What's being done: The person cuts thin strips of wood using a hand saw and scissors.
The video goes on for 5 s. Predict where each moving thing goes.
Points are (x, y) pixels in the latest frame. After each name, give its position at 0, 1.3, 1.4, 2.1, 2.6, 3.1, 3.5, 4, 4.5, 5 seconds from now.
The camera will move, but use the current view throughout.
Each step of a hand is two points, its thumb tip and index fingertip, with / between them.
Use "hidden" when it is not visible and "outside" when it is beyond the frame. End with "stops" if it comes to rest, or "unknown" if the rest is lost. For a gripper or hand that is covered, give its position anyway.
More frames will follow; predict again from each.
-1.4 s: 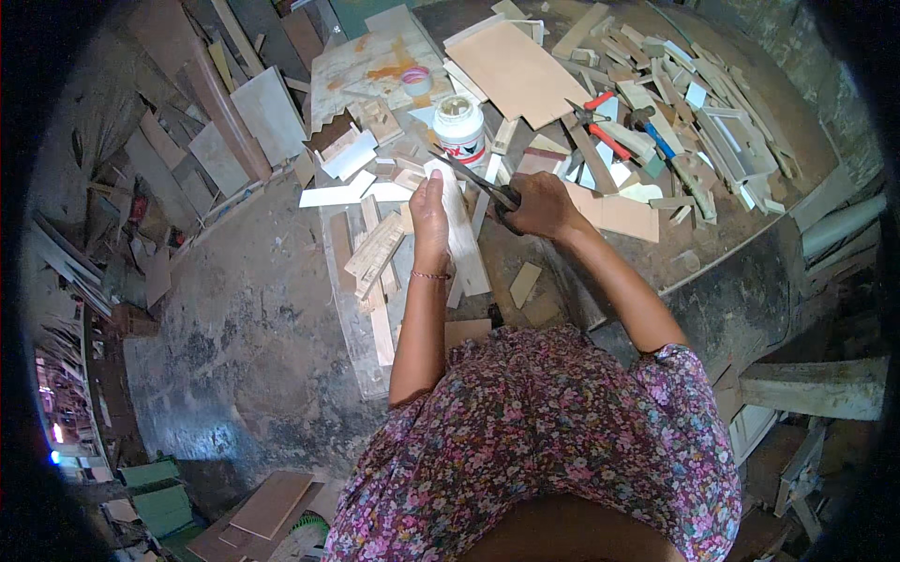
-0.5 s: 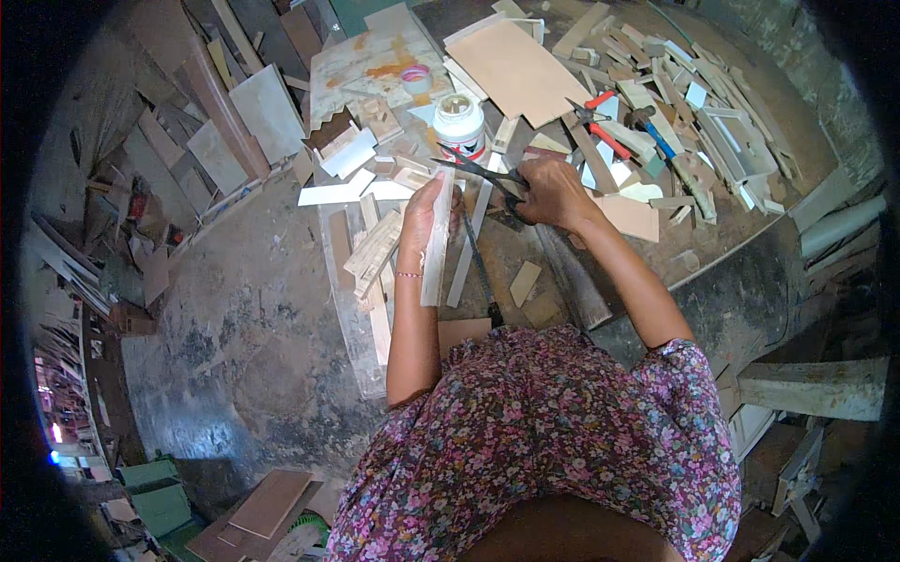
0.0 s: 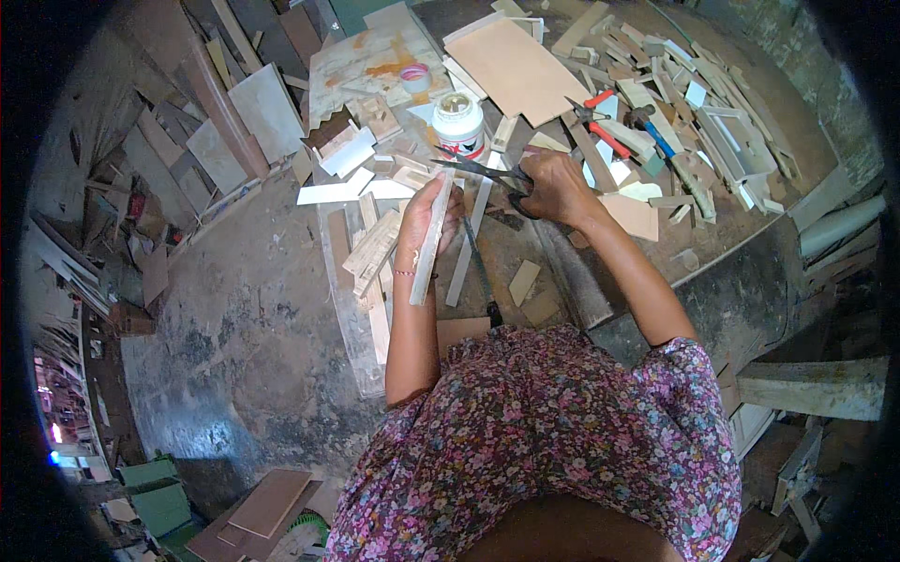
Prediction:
black-handled metal scissors: (491, 173) (485, 169) (485, 168) (488, 164) (487, 169) (488, 162) (477, 162) (484, 152) (466, 153) (498, 139)
pale flat wood strip: (432, 239) (425, 234) (425, 234) (426, 229) (425, 232) (431, 224) (452, 202) (461, 190) stops
left hand: (439, 174)/(447, 191) (431, 177)/(440, 190) (430, 178)/(440, 190) (434, 177)/(445, 188) (434, 175)/(445, 189) (436, 169)/(447, 183) (422, 153)/(434, 159) (455, 178)/(459, 185) (451, 176)/(455, 179) (449, 174)/(461, 172)
right hand: (530, 194)/(536, 179) (522, 190)/(530, 173) (523, 192)/(530, 175) (525, 186)/(534, 170) (517, 196)/(533, 176) (509, 186)/(530, 174) (471, 200)/(485, 201) (471, 181)/(479, 179) (479, 179)/(487, 174) (485, 167)/(490, 174)

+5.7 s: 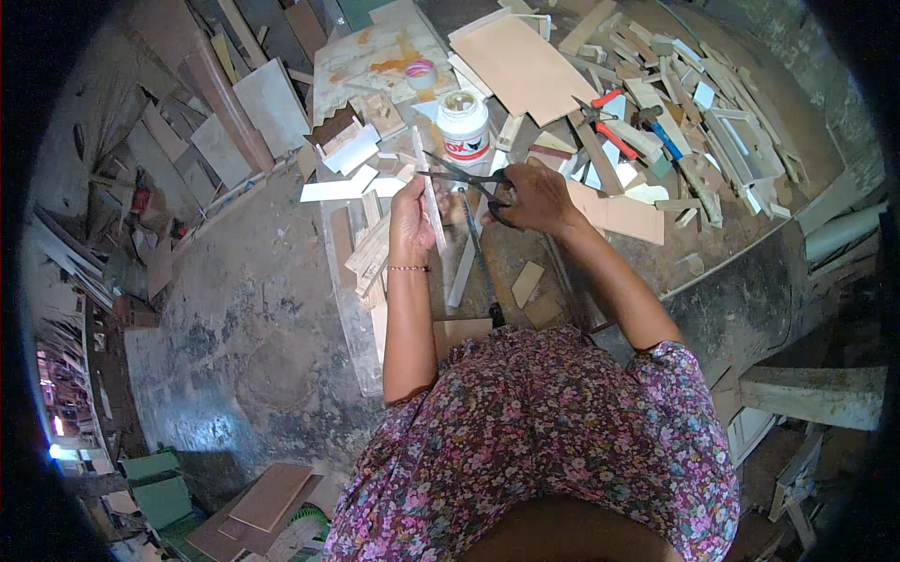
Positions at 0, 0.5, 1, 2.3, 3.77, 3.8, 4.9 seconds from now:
black-handled metal scissors: (471, 178) (478, 175) (484, 175) (491, 159) stops
pale flat wood strip: (429, 190) (433, 194) (440, 197) (448, 207) (451, 215) stops
left hand: (419, 172)/(433, 174) (423, 171)/(443, 175) (431, 170)/(448, 177) (446, 179)/(462, 182) (452, 188)/(468, 191) stops
right hand: (490, 214)/(515, 187) (509, 204)/(521, 186) (507, 203)/(525, 185) (505, 189)/(532, 172) (525, 181)/(534, 167) (525, 181)/(534, 166) (515, 182)/(533, 167)

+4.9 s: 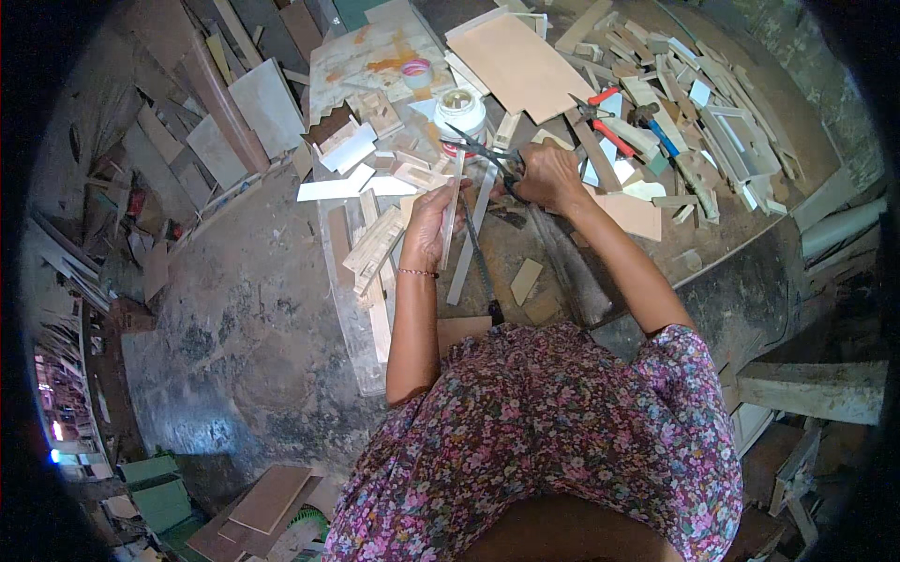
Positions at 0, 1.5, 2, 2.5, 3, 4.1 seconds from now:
black-handled metal scissors: (488, 153) (481, 172) (488, 152) (514, 146) (553, 135) (594, 129)
pale flat wood strip: (453, 209) (438, 201) (430, 168) (466, 145) (500, 136) (549, 114)
left hand: (452, 179)/(469, 186) (434, 175)/(446, 176) (422, 148)/(428, 145) (460, 165)/(447, 159) (489, 162)/(485, 165) (518, 151)/(521, 159)
right hand: (514, 180)/(532, 165) (506, 199)/(523, 176) (469, 184)/(480, 196) (491, 176)/(493, 182) (529, 172)/(531, 174) (572, 145)/(568, 153)

